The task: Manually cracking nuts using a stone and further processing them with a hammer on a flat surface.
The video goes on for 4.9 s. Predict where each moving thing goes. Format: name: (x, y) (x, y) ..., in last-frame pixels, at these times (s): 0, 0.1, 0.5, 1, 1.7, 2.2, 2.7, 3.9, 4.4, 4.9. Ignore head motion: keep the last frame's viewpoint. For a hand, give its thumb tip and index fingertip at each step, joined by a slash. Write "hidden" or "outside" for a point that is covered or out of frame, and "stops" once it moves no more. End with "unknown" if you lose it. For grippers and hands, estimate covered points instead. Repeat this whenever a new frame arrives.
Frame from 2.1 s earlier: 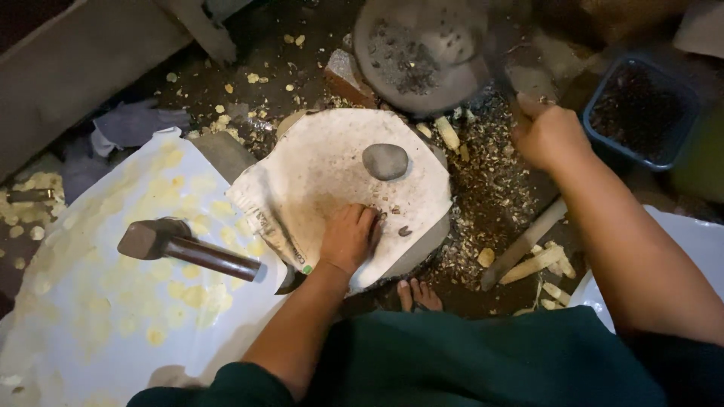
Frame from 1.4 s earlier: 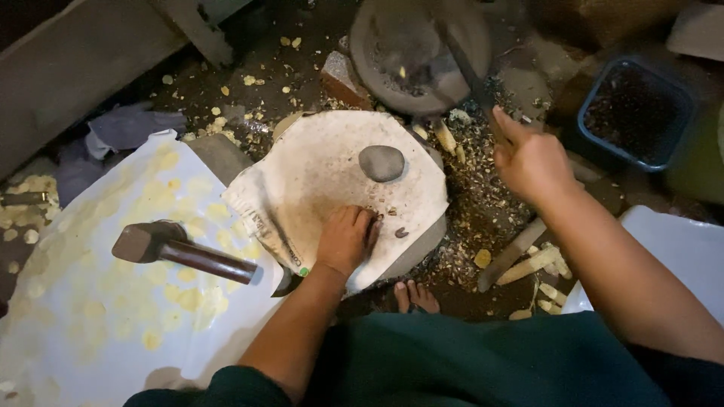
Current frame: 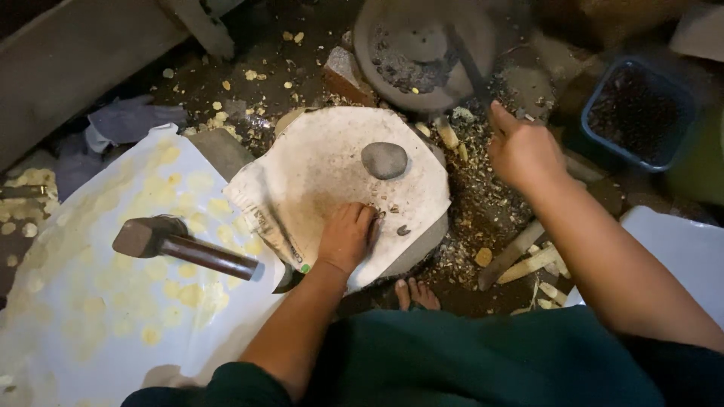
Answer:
perforated metal ladle: (464, 59) (466, 59) (455, 86) (458, 76) (466, 79) (453, 84) (450, 85) (446, 89) (410, 116) (424, 74)
handful of roasted nuts: hidden hidden hidden hidden hidden hidden (414, 48) (402, 60) (343, 108) (340, 198)
left hand: (378, 222)/(373, 214) (378, 222)/(373, 215) (377, 221)/(372, 214) (376, 224)/(371, 215) (374, 222)/(369, 210) (371, 219)/(371, 201) (369, 221)/(372, 204) (367, 212)/(364, 192) (356, 187)/(322, 156) (348, 205)/(345, 188)
right hand: (500, 143)/(495, 108) (499, 144)/(496, 109) (496, 142)/(495, 122) (501, 143)/(502, 122) (511, 137)/(505, 116) (504, 138)/(507, 121) (504, 140)/(502, 122) (502, 152)/(507, 120) (502, 183)/(506, 143) (419, 144)/(421, 130)

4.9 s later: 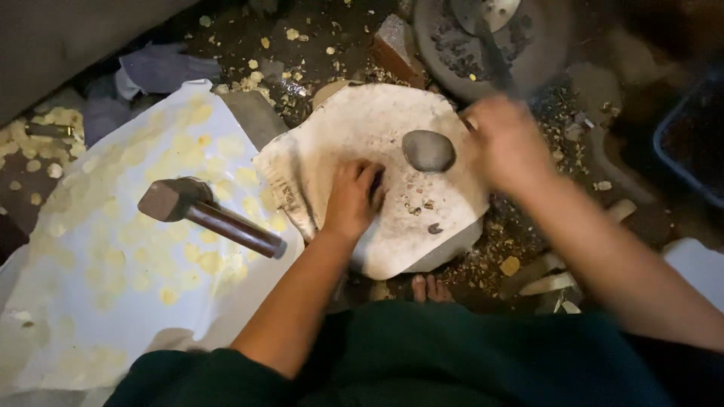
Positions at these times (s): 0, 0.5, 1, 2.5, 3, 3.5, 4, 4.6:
round grey stone: (429, 150) (423, 165) (394, 162) (363, 148) (365, 151) (398, 139) (398, 150) (398, 157)
handful of roasted nuts: (376, 181) (373, 181) (362, 179) (344, 174) (343, 197) (360, 185) (371, 181) (368, 176)
left hand: (382, 189)/(383, 170) (385, 187)/(377, 176) (364, 186)/(364, 173) (350, 178)/(344, 165) (353, 201)/(350, 193) (357, 191)/(357, 187) (378, 199)/(361, 185) (363, 176)/(361, 170)
right hand: (472, 138)/(478, 123) (420, 179)/(428, 146) (395, 179)/(393, 148) (371, 170)/(367, 136) (369, 163)/(370, 137) (399, 155)/(404, 129) (404, 167)/(405, 137) (403, 176)/(409, 151)

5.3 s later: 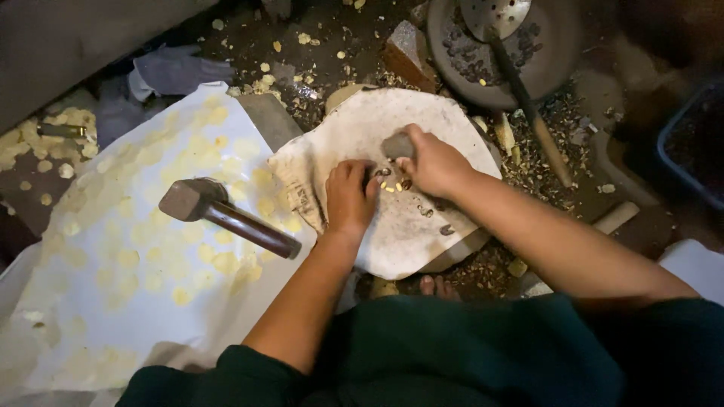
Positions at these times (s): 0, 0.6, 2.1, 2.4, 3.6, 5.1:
round grey stone: (398, 146) (435, 152) (299, 205) stops
square-headed hammer: (221, 213) (221, 213) (221, 213) (221, 213) outside (47, 329)
handful of roasted nuts: (381, 179) (391, 172) (366, 176) (308, 154) (84, 300) hidden
left hand: (379, 180)/(372, 165) (386, 174)/(383, 167) (356, 158)/(369, 157) (306, 142)/(314, 141) (98, 297)/(81, 301) (101, 344)/(86, 342)
right hand: (403, 161)/(403, 133) (425, 170)/(428, 140) (378, 171)/(377, 152) (345, 180)/(343, 167) outside (99, 319)/(101, 294)

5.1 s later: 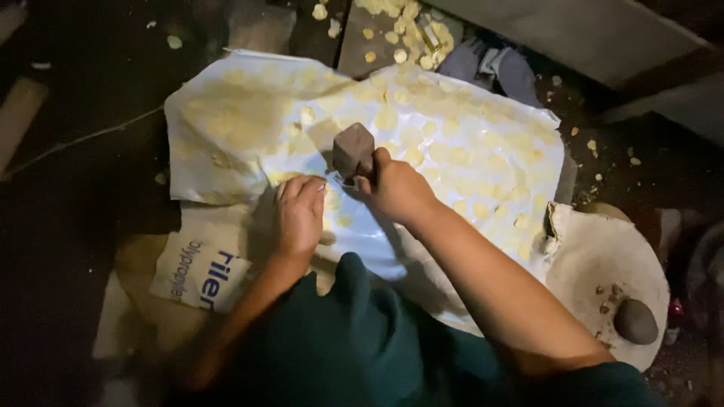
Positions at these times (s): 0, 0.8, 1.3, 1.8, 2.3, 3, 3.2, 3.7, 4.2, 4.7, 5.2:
square-headed hammer: (358, 158) (386, 184) (372, 157) (416, 228) (476, 192) (405, 179) (389, 188) (513, 225) (512, 212) stops
white plastic sheet with yellow chips: (368, 175) (368, 175) (368, 175) (368, 175) (368, 175) (368, 175) (358, 164) (331, 149) (383, 156) (435, 157) (435, 157)
left hand: (330, 193)/(326, 179) (343, 186)/(339, 177) (269, 170)/(264, 145) (305, 190)/(302, 184) (379, 196)/(376, 190) (316, 164)/(316, 148) (337, 170)/(344, 141) (380, 119)/(377, 86) (465, 245)/(476, 192) (593, 330)/(664, 350) (622, 360)/(628, 353)
right hand: (363, 182)/(381, 166) (383, 213)/(397, 198) (371, 192)/(394, 177) (414, 248)/(433, 238) (449, 228)/(462, 221) (402, 209)/(426, 194) (392, 220)/(411, 207) (501, 250)/(520, 251) (516, 246)/(532, 239) (694, 396)/outside outside

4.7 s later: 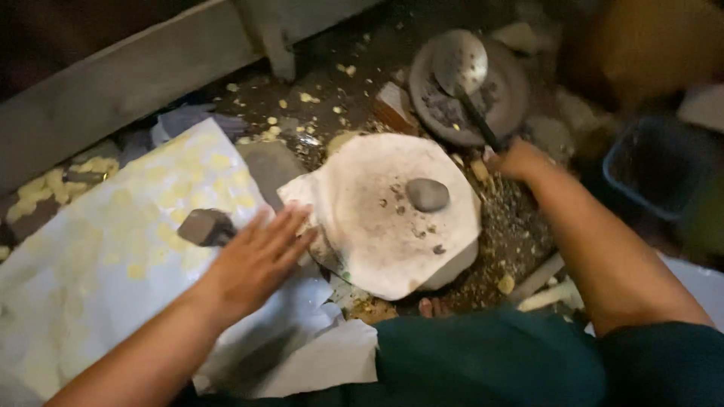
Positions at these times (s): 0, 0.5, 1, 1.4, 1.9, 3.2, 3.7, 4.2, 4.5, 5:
perforated metal ladle: (473, 109) (523, 99) (516, 122) (518, 118) (516, 123) (499, 128) (495, 136) (498, 130) (498, 129) (469, 150)
handful of roasted nuts: hidden hidden hidden hidden hidden (471, 98) (467, 101) (465, 100) (461, 105) (390, 184)
left hand: (278, 270)/(312, 230) (401, 214)/(403, 203) (405, 213)/(408, 190) (422, 240)/(414, 235) (412, 221)/(403, 217) (403, 228)/(398, 221) (402, 228)/(398, 221) (402, 227)/(396, 220) (404, 226)/(398, 220) (399, 207)/(373, 166)
right hand: (487, 160)/(510, 154) (534, 169)/(537, 143) (542, 171)/(539, 159) (554, 164)/(551, 152) (552, 160)/(544, 151) (543, 165)/(537, 156) (542, 164)/(538, 155) (543, 164)/(539, 152) (544, 168)/(540, 154) (561, 208)/(551, 172)

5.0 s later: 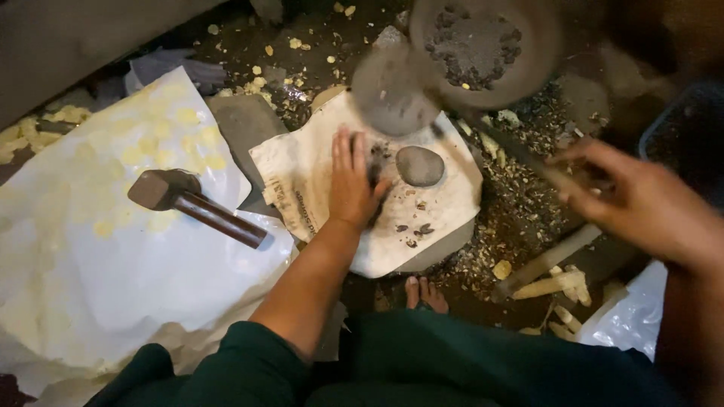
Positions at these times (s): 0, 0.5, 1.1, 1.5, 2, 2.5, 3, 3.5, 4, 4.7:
perforated metal ladle: (469, 122) (568, 87) (544, 63) (515, 93) stops
round grey stone: (420, 165) (420, 165) (420, 165) (424, 177) (423, 177) (414, 173) (391, 184) (395, 172) (378, 167) (369, 180)
handful of roasted nuts: (380, 156) (374, 183) (382, 181) (380, 192) (352, 191) (375, 181) (363, 191) (356, 185) (347, 187) (338, 189)
left hand: (390, 182)/(361, 134) (378, 184)/(377, 171) (386, 186)/(379, 167) (389, 192)/(387, 186) (352, 180)/(351, 169) (385, 187)/(376, 178) (366, 197)/(364, 185) (369, 187)/(362, 181) (351, 195)/(350, 180) (347, 193)/(342, 181)
right hand: (574, 202)/(570, 156) (608, 143)/(616, 119) (570, 154)/(579, 122) (454, 174)/(450, 153) (418, 193)/(418, 162) (406, 183)/(413, 159) (394, 198)/(388, 169) (394, 185)/(400, 163) (377, 189)/(373, 162) (370, 193)/(363, 166)

